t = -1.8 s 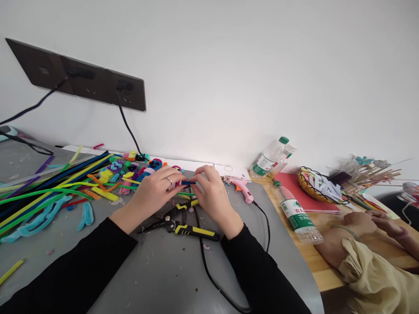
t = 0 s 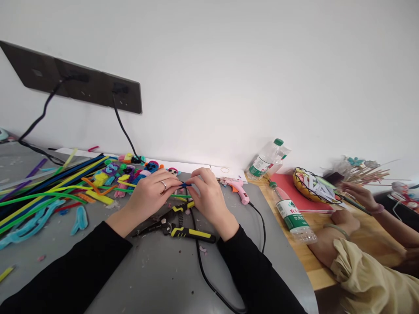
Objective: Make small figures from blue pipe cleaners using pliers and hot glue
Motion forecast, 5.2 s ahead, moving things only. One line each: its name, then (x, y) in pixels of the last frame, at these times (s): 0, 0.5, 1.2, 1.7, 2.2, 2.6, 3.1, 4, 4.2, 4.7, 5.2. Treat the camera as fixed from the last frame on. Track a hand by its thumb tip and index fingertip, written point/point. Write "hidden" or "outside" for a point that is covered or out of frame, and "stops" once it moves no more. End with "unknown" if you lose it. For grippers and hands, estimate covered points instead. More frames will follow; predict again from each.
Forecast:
small folded blue pipe cleaner piece: (184, 185) (184, 183) (185, 184) (185, 185) (184, 184) (157, 159) (140, 145) (137, 149) (146, 154) (180, 194) (176, 229)
small folded blue pipe cleaner piece: hidden hidden hidden hidden hidden hidden (199, 205) (199, 205) (199, 205) (198, 205) (199, 216)
black and yellow pliers: (171, 228) (171, 228) (171, 228) (171, 228) (171, 228) (168, 225) (173, 220) (187, 165) (182, 167) stops
left hand: (179, 182)/(184, 186) (180, 183)/(184, 183) (179, 182)/(185, 185) (179, 183)/(184, 186) (180, 183)/(184, 182) (152, 160)/(155, 162) (135, 150)/(135, 149) (134, 152)/(133, 154) (140, 156)/(141, 158) (177, 189)/(175, 195) (175, 228)/(174, 228)
right hand: (190, 184)/(185, 186) (192, 183)/(186, 185) (190, 184)/(186, 186) (191, 184)/(187, 187) (190, 184)/(184, 182) (179, 237)/(170, 209) (194, 228)/(181, 197) (191, 159)/(184, 162) (185, 161)/(179, 163) (206, 206)/(203, 202) (204, 226)/(200, 218)

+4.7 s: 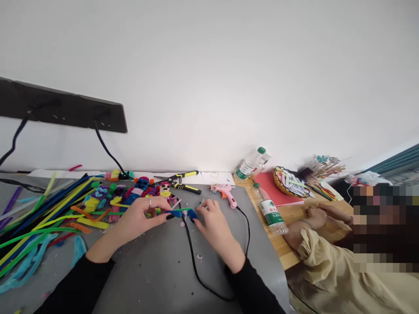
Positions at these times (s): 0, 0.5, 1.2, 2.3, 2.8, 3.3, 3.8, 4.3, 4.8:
small folded blue pipe cleaner piece: (175, 214) (175, 243) (172, 245) hidden hidden hidden hidden hidden hidden
small folded blue pipe cleaner piece: (192, 215) (195, 231) (179, 241) (191, 229) stops
pink hot glue gun: (225, 192) (225, 192) (225, 192) (227, 225) (217, 221) (215, 221) (214, 221) (215, 221) (217, 220)
left hand: (173, 211)/(171, 214) (174, 243)/(172, 242) (176, 234)/(178, 236) (189, 228)/(195, 228) (186, 226)/(188, 225) (185, 227)/(186, 225) stops
right hand: (199, 215)/(196, 211) (199, 239)/(195, 232) (202, 226)/(198, 225) (225, 236)/(230, 237) (220, 233)/(221, 228) (219, 233)/(219, 227) (219, 233)/(218, 227) (220, 233)/(219, 229) (222, 233)/(221, 229)

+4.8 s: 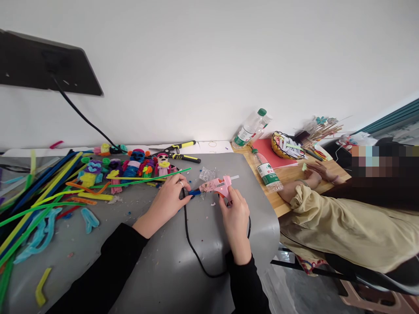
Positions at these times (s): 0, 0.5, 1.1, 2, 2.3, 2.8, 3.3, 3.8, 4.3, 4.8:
small folded blue pipe cleaner piece: hidden hidden hidden (177, 206) (190, 193) (194, 189) (193, 192) stops
pink hot glue gun: (219, 185) (221, 185) (223, 184) (228, 163) stops
left hand: (188, 193)/(188, 192) (187, 193)/(188, 192) (187, 193)/(187, 192) (178, 205)/(174, 208) (183, 193)/(184, 193) (191, 186)/(193, 191) (189, 193)/(193, 184) (188, 193)/(192, 188) (188, 192)/(191, 189) (188, 192)/(191, 191)
right hand: (224, 194)/(222, 191) (226, 193)/(225, 190) (229, 194)/(226, 190) (228, 167)/(232, 169) (230, 173)/(226, 167) (200, 186)/(195, 191) (201, 186)/(195, 192) (201, 188)/(194, 193) (202, 188)/(193, 194) (204, 192)/(193, 195)

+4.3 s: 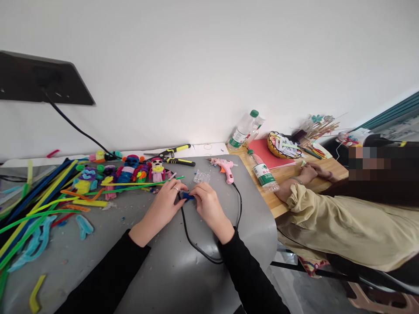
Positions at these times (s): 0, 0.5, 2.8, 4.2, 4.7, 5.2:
bunch of long multicolored pipe cleaners: (36, 195) (36, 195) hidden outside outside outside
right hand: (196, 191)/(187, 198) (199, 195)/(188, 198) (224, 192)/(220, 185) (224, 192)/(219, 186) (223, 192)/(219, 185) (211, 209)/(205, 202)

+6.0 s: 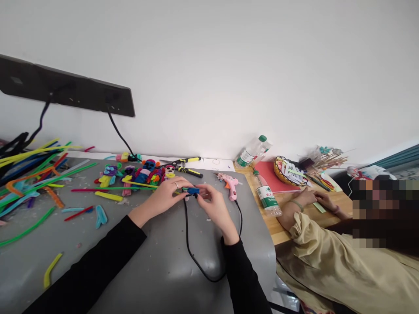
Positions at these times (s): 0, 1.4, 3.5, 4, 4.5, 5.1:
small folded blue pipe cleaner piece: (192, 190) (188, 190) (193, 208) stops
small folded blue pipe cleaner piece: (194, 192) (189, 192) (194, 210) stops
bunch of long multicolored pipe cleaners: (29, 170) (29, 170) hidden hidden (38, 175) (38, 175)
long blue pipe cleaner: hidden hidden hidden hidden (55, 140) (129, 185)
bent orange pipe cleaner: (26, 181) (26, 181) hidden hidden (4, 177) (90, 212)
long black pipe cleaner: hidden hidden hidden hidden (33, 151) (76, 189)
right hand: (198, 195)/(194, 188) (210, 183)/(207, 182) (228, 223)/(228, 211) (232, 225)/(231, 213) (209, 220)/(206, 209) (175, 196)/(166, 195)

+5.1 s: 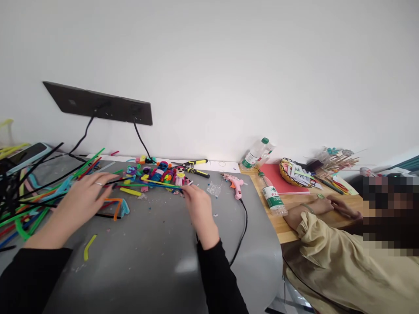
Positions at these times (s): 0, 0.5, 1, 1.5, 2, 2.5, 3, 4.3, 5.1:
long blue pipe cleaner: (147, 181) (191, 189) (202, 193) (183, 207) (194, 184) (189, 175) (184, 182) (183, 187) (185, 189)
bent orange pipe cleaner: (117, 203) (119, 204) (110, 189) (100, 173) stops
long black pipe cleaner: (108, 183) (97, 188) stops
left hand: (112, 184)/(118, 177) (91, 204)/(92, 208) (129, 183)/(134, 175) (177, 169)/(177, 177) (200, 166)/(200, 169) (189, 168)/(192, 172) (188, 167)/(194, 171) stops
right hand: (185, 191)/(177, 191) (215, 214)/(208, 212) (206, 217)/(199, 219) (201, 233)/(190, 225) (200, 178)/(197, 190) (196, 170)/(190, 180) (190, 174)/(188, 184) (186, 175)/(183, 186) (192, 172)/(180, 173)

